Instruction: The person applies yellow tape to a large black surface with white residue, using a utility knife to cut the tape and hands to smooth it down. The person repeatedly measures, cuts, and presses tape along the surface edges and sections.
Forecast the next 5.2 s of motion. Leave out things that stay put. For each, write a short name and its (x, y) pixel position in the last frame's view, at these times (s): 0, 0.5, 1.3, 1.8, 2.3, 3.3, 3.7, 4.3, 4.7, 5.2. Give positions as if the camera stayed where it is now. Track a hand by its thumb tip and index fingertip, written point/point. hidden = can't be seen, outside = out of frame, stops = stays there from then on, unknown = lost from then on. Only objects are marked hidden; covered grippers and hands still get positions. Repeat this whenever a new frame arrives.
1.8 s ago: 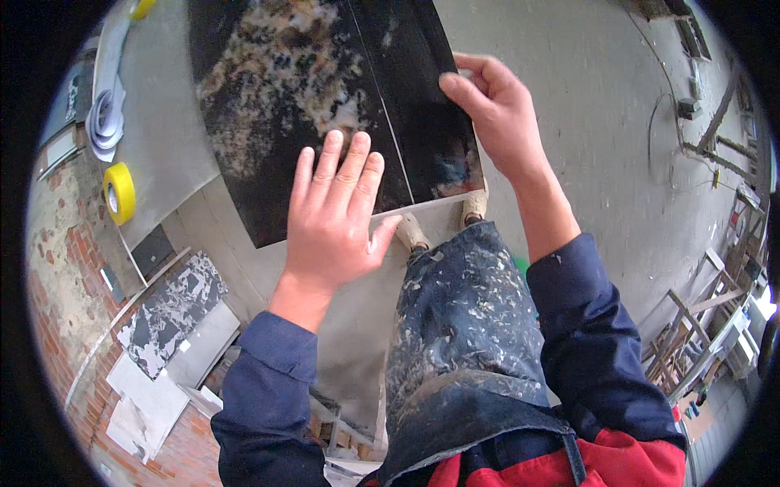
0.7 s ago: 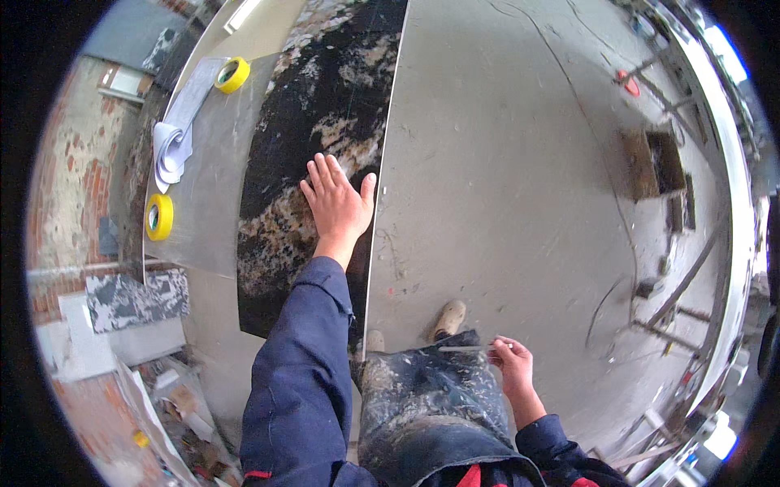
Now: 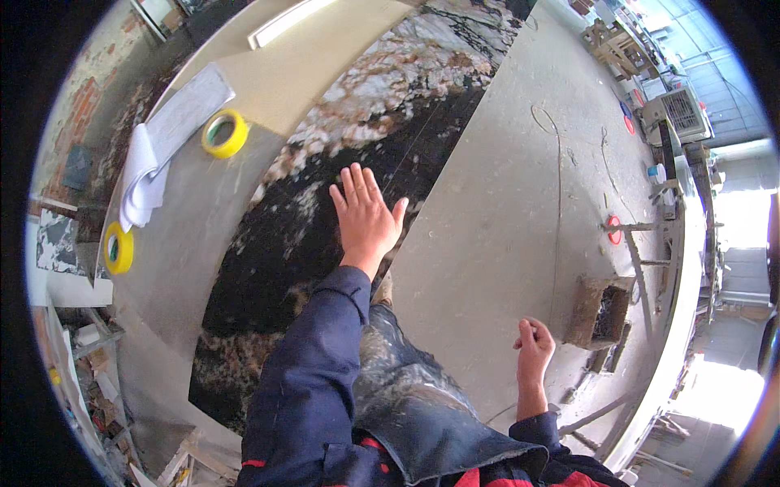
thin metal blade: (480, 311) (531, 99) (400, 35) (383, 32) (364, 29) stops
left hand: (401, 199)/(364, 168) (462, 145)/(432, 115) (446, 206)/(429, 189) (333, 377)/(335, 367) (335, 388)/(341, 383) (348, 380)/(347, 373) (344, 376)/(344, 370) stops
right hand: (523, 323)/(521, 321) (555, 129)/(551, 128) (405, 24)/(400, 23) (516, 72)/(515, 73) (504, 70)/(505, 73) (512, 70)/(506, 71) (516, 67)/(508, 68) stops

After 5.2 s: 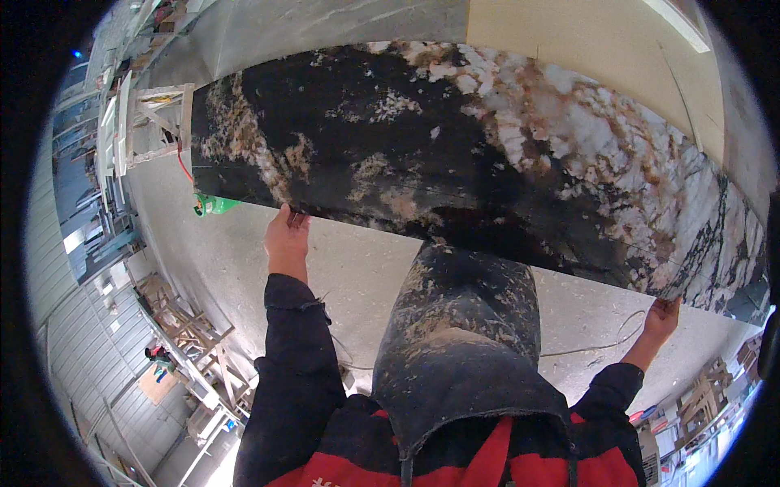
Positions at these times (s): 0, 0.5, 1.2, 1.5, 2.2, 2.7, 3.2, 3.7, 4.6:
yellow tape roll: outside outside outside outside outside outside outside (209, 9) (139, 214)
left hand: (285, 205)/(291, 201) (247, 208)/(244, 206) (206, 173)/(207, 163) (207, 176)/(207, 163) (212, 179)/(211, 164) (215, 170)/(209, 159) (213, 173)/(206, 164) (219, 165)/(213, 154) (162, 217)/(160, 215)
right hand: (679, 299)/(676, 292) (665, 288)/(662, 278) (531, 262)/(526, 258) (526, 259)/(519, 252) (521, 278)/(523, 274) (472, 78)/(501, 61) (462, 4)/outside outside (146, 209)/(157, 173)

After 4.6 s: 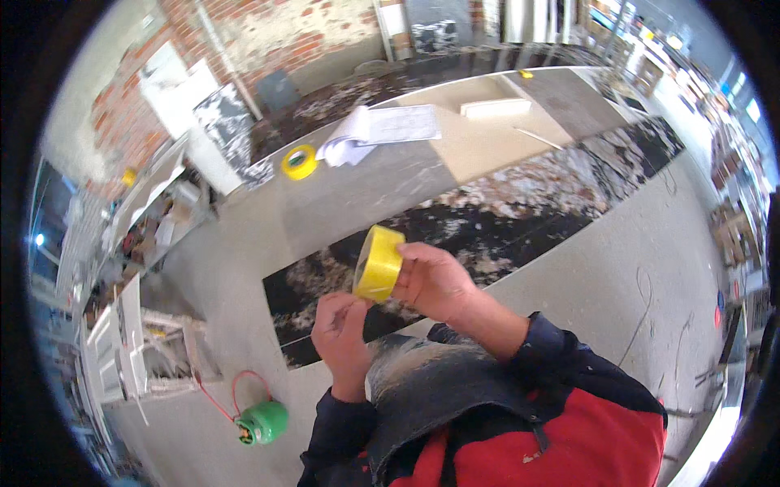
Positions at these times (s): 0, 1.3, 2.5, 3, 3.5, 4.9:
yellow tape roll: (379, 263) (407, 328) (578, 227) (535, 230) (523, 246) (508, 249)
left hand: (359, 304)/(358, 301) (403, 342)/(393, 338) (296, 316)/(299, 318) (270, 331)/(273, 336) (280, 351)/(285, 359) (280, 362)/(285, 369)
right hand: (402, 246)/(380, 245) (405, 324)/(399, 318) (576, 223)/(592, 217) (535, 228)/(550, 222) (523, 241)/(537, 236) (505, 251)/(526, 242)

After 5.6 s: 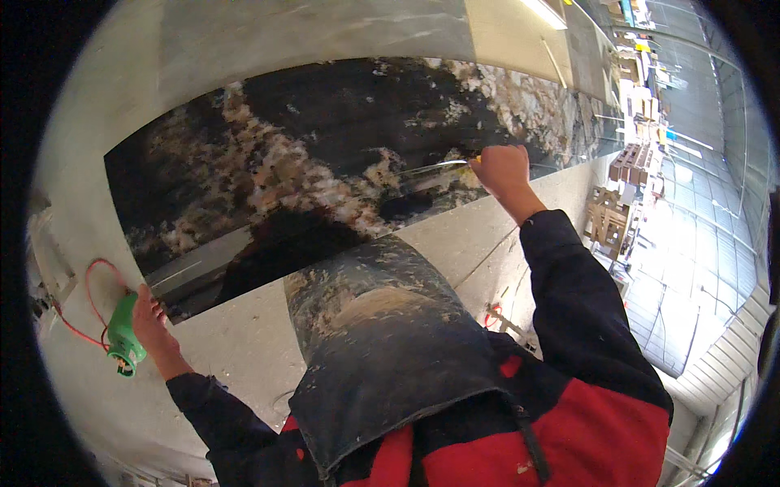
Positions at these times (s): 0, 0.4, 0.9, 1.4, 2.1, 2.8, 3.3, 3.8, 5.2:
yellow tape roll: (477, 163) (479, 161) (484, 161) (480, 164) (474, 165) (509, 165) (576, 149) (575, 150) (607, 142)
left hand: (138, 288)/(146, 288) (138, 275)/(111, 297) (222, 187)/(171, 175) (133, 228)/(101, 230) (370, 140)/(334, 119) (375, 143)/(352, 119) (373, 139)/(344, 126) (494, 125)/(482, 110) (529, 170)/(525, 162)
right hand: (472, 165)/(488, 168) (471, 160)/(491, 160) (478, 161)/(496, 160) (474, 161)/(492, 161) (468, 169)/(480, 165) (518, 176)/(508, 164) (577, 153)/(578, 152) (576, 153)/(576, 150) (610, 146)/(605, 142)

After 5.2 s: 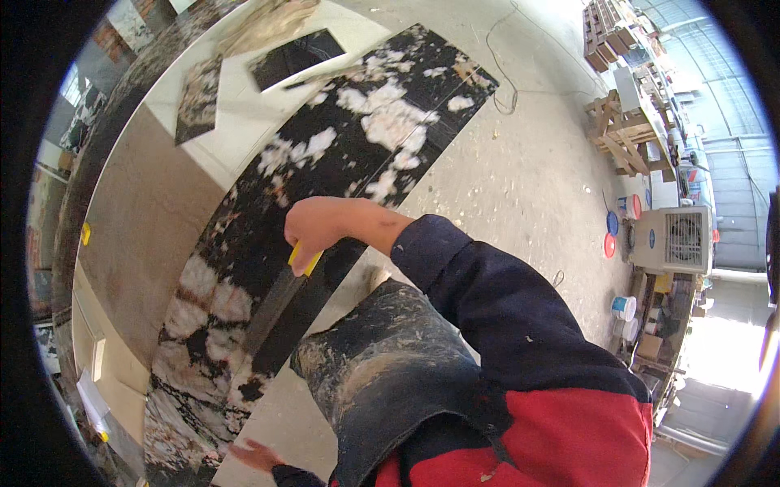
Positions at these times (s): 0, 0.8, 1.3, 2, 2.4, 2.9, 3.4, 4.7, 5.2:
yellow tape roll: (305, 257) (486, 73) (498, 66) (490, 69) stops
left hand: (243, 434)/(228, 436) (436, 208)/(430, 211) (494, 114)/(474, 107) (483, 100)/(461, 99) (482, 99)/(461, 99) (482, 99)/(462, 99) (482, 101)/(463, 102) (479, 108)/(461, 101) (481, 101)/(462, 99)
right hand: (307, 271)/(317, 246) (489, 75)/(491, 72) (505, 68)/(504, 63) (499, 68)/(497, 63) stops

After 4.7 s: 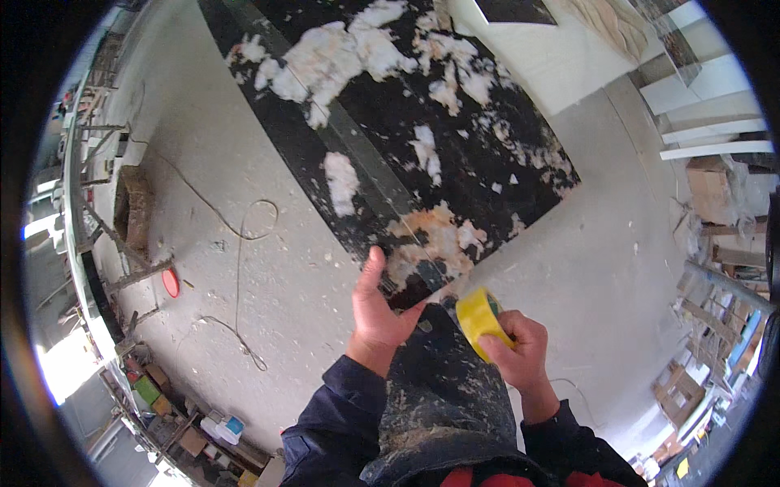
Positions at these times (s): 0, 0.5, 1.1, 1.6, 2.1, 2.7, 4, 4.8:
yellow tape roll: (483, 323) (481, 318) (480, 318) (472, 303) (467, 297) hidden hidden hidden
left hand: (375, 243)/(412, 230) (376, 242)/(411, 227) (373, 243)/(407, 229) (372, 244)/(405, 231) (376, 244)/(410, 232) (515, 292)/(519, 210) outside outside
right hand: (481, 337)/(496, 339) (478, 333)/(491, 336) (476, 332)/(492, 337) (467, 309)/(478, 311) (460, 293)/(469, 297) (457, 298)/(461, 302) (473, 41)/(496, 30) outside

